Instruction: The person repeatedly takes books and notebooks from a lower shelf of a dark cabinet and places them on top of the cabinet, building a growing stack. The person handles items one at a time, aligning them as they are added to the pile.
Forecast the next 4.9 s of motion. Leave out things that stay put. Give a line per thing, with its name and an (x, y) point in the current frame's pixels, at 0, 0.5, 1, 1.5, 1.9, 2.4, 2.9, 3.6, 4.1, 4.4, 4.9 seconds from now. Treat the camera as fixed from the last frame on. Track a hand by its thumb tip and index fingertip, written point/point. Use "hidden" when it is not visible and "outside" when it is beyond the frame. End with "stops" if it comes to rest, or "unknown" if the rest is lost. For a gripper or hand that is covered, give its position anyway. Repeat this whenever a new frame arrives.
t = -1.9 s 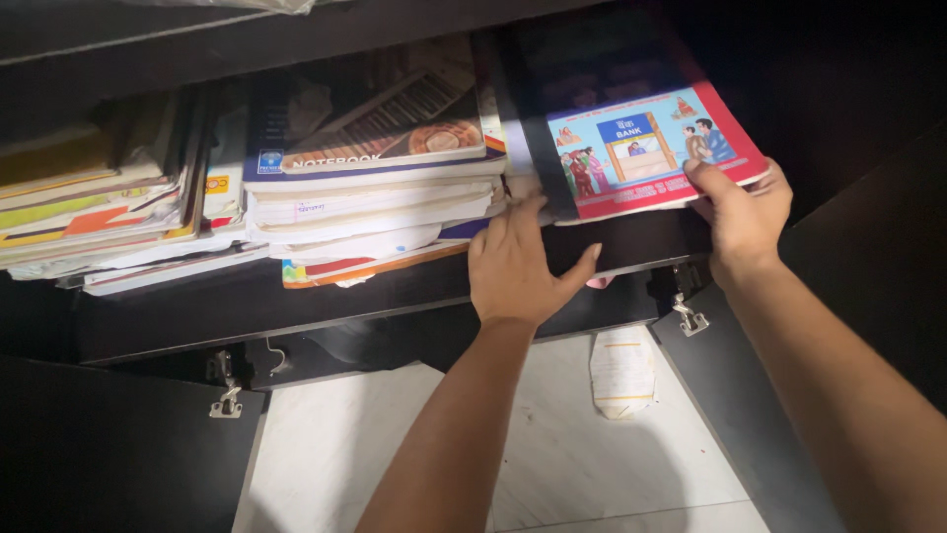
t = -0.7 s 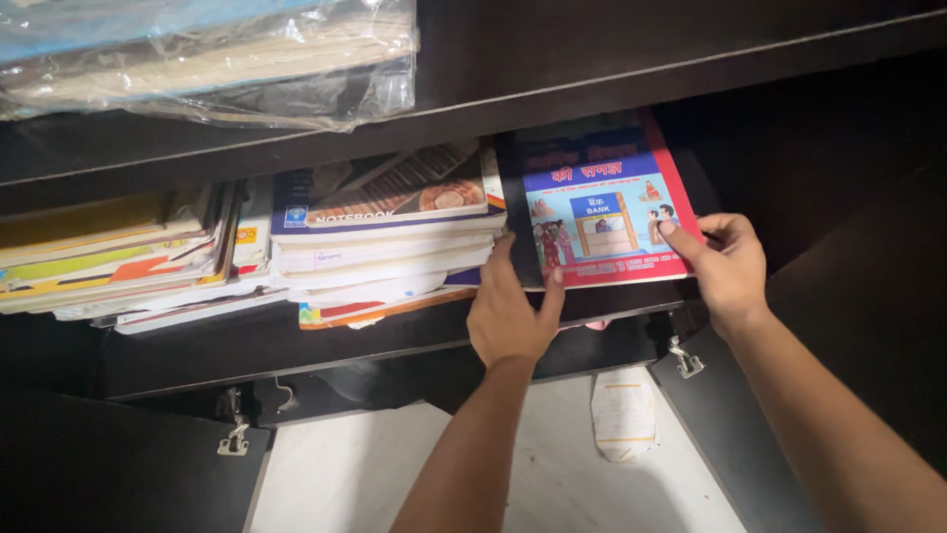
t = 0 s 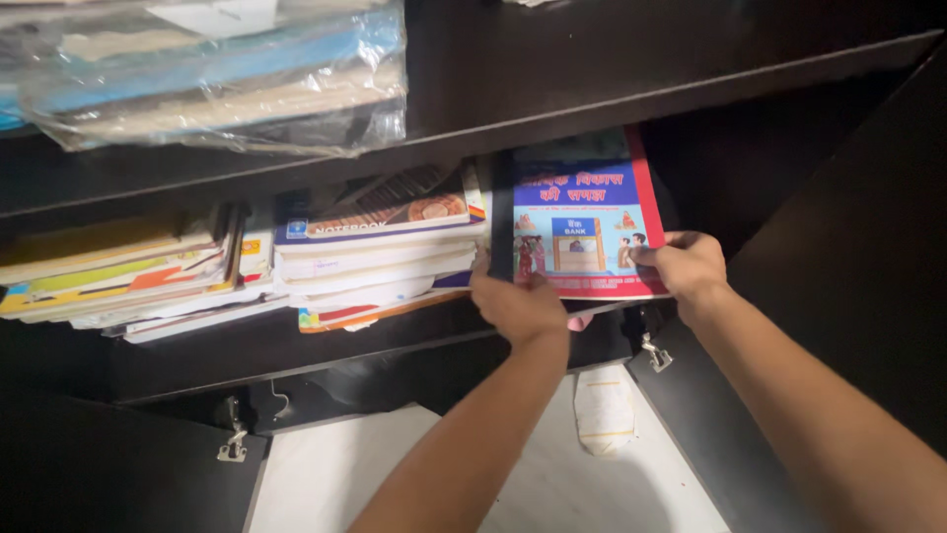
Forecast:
bunch of books with red and blue cover: (577, 216) (585, 244) (589, 253) (580, 266) (570, 282) (589, 302) (594, 318) (860, 368) hidden hidden hidden
left hand: (533, 278)/(480, 260) (521, 281)/(514, 290) (530, 262)/(502, 257) (535, 289)/(525, 299) (528, 295)/(522, 309) (536, 296)/(522, 305) (543, 310)/(528, 302) (763, 326)/(661, 318) unknown
right hand: (635, 252)/(643, 245) (628, 267)/(638, 282) (629, 274)/(637, 274) (627, 285)/(627, 282) (617, 279)/(658, 279) (624, 286)/(636, 302) (648, 296)/(649, 321) outside unknown

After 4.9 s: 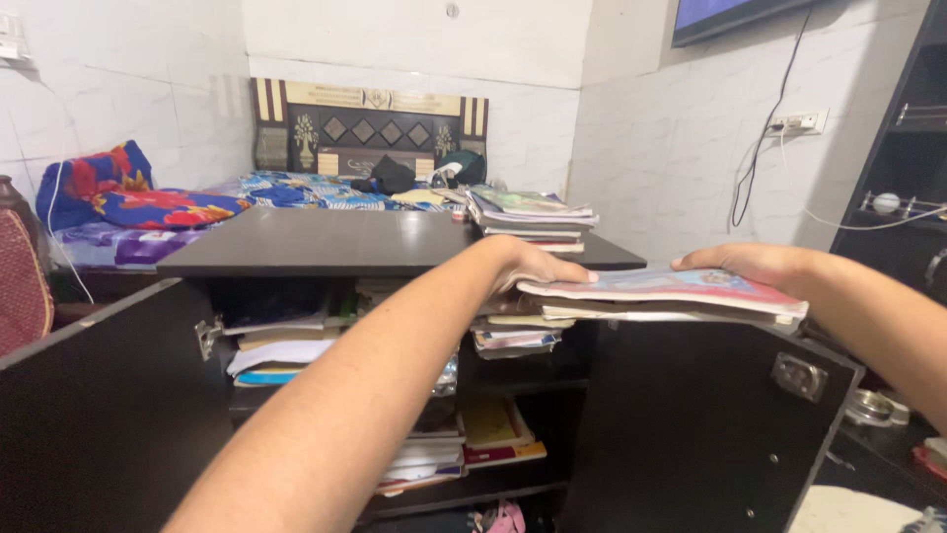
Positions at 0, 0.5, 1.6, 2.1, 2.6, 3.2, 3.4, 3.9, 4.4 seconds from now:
bunch of books with red and blue cover: (651, 293) (651, 164) (542, 176) (537, 179) (533, 183) (530, 179) (531, 179) (526, 176) (521, 179)
left hand: (596, 281)/(564, 280) (582, 152)/(556, 175) (526, 191)/(503, 170) (519, 212)/(497, 180) (518, 212)/(495, 180) (519, 210)/(496, 178) (517, 210)/(496, 179) (511, 203)/(485, 174) (510, 204)/(483, 186)
right hand: (678, 263)/(677, 296) (683, 139)/(694, 178) (590, 158)/(596, 170) (566, 207)/(589, 184) (584, 191)/(600, 187) (572, 196)/(598, 188) (561, 212)/(597, 189) (564, 206)/(594, 191) (581, 185)/(590, 196)

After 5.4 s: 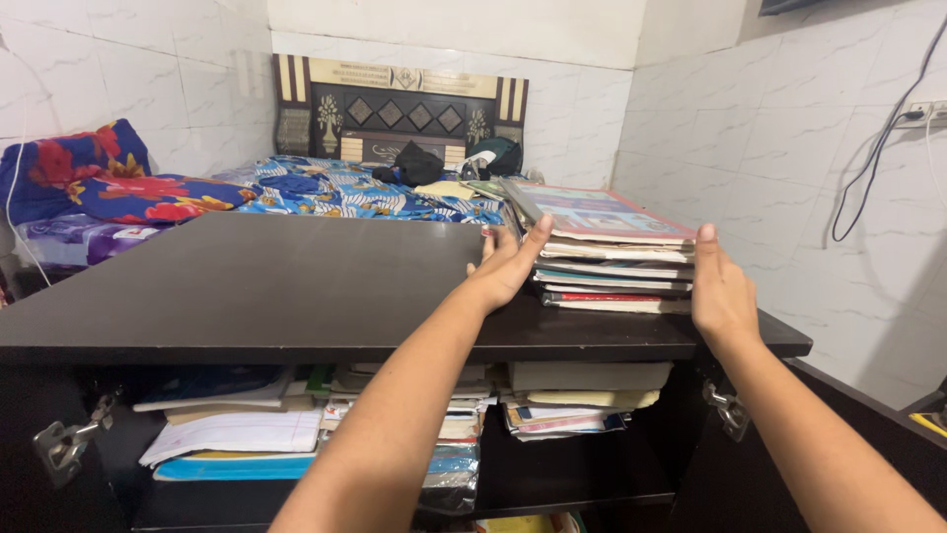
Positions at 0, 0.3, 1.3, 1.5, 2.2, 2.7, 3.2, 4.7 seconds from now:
left hand: (545, 224)/(504, 217) (572, 253)/(517, 227) (592, 263)/(501, 201) (593, 271)/(498, 204) (586, 307)/(473, 238) (576, 351)/(481, 261) (575, 380)/(472, 265) outside/(489, 380)
right hand: (709, 226)/(701, 246) (704, 224)/(727, 236) (714, 232)/(778, 236) (688, 251)/(760, 247) (660, 312)/(738, 286) (646, 325)/(733, 273) (672, 328)/(773, 261) outside/(848, 421)

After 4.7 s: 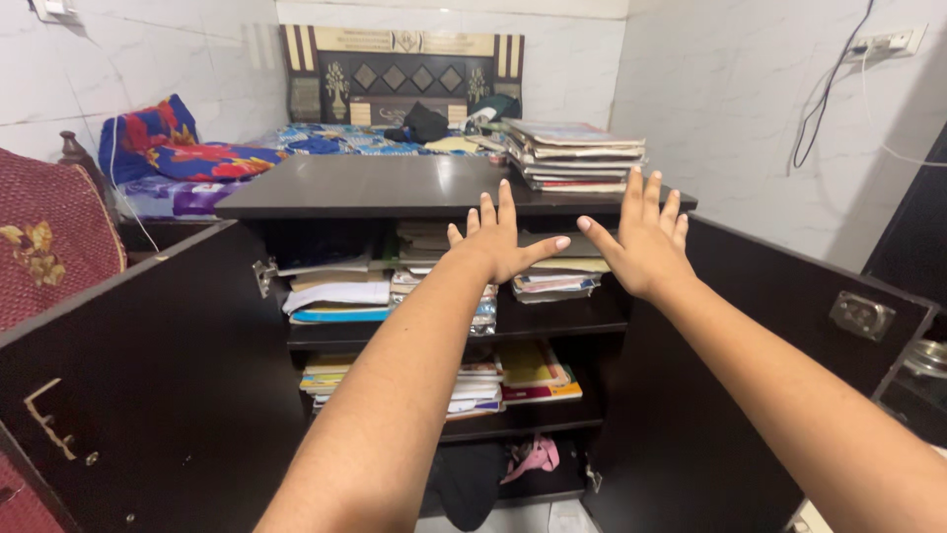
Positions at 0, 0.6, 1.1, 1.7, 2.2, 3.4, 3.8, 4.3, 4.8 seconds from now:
left hand: (569, 248)/(502, 180) (557, 314)/(504, 254) (542, 358)/(503, 310) (528, 425)/(504, 387) (545, 414)/(529, 381) (535, 393)/(524, 374) (537, 396)/(526, 376) (541, 396)/(531, 375) (543, 393)/(523, 369)
right hand: (582, 223)/(640, 169) (564, 296)/(610, 248) (545, 349)/(580, 312) (529, 414)/(555, 386) (542, 417)/(560, 391) (544, 374)/(564, 375) (533, 376)/(559, 372) (541, 377)/(563, 367) (564, 384)/(567, 378)

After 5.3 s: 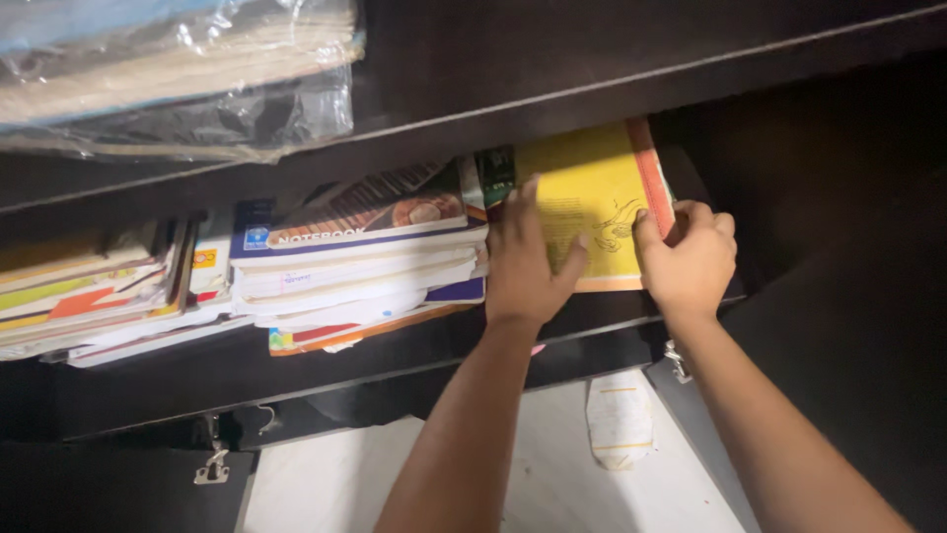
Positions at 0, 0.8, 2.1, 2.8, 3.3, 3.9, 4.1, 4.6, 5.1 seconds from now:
bunch of books with yellow cover: (589, 207) (650, 238) (630, 293) (677, 426) hidden hidden hidden hidden hidden
left hand: (583, 240)/(531, 176) (582, 201)/(577, 206) (579, 236)/(537, 231) (576, 281)/(531, 280) (597, 293)/(551, 285) (718, 343)/(666, 285) (789, 350)/(632, 306) unknown
right hand: (644, 217)/(674, 215) (681, 206)/(691, 221) (640, 237)/(674, 226) (649, 286)/(686, 280) (692, 308)/(704, 314) (809, 325)/(818, 266) (946, 350)/outside unknown

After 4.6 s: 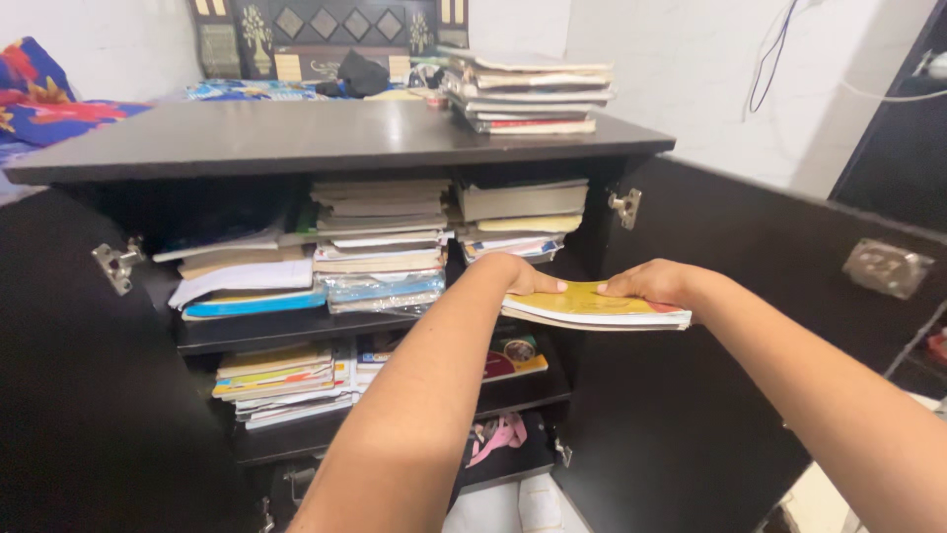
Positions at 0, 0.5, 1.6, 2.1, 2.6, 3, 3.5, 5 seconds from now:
bunch of books with yellow cover: (595, 305) (634, 189) (574, 33) (545, 29) (524, 31) (529, 35) (529, 30) (506, 26)
left hand: (566, 289)/(531, 289) (596, 168)/(546, 168) (511, 6)/(489, 27) outside/(494, 15) (475, 35)/(467, 22) (492, 55)/(466, 23) (499, 61)/(471, 27) (492, 64)/(472, 18)
right hand: (602, 289)/(602, 299) (638, 169)/(649, 178) (593, 6)/(604, 20) outside/(599, 8) (562, 62)/(555, 29) (558, 68)/(572, 34) (572, 46)/(601, 35) (553, 60)/(554, 38)

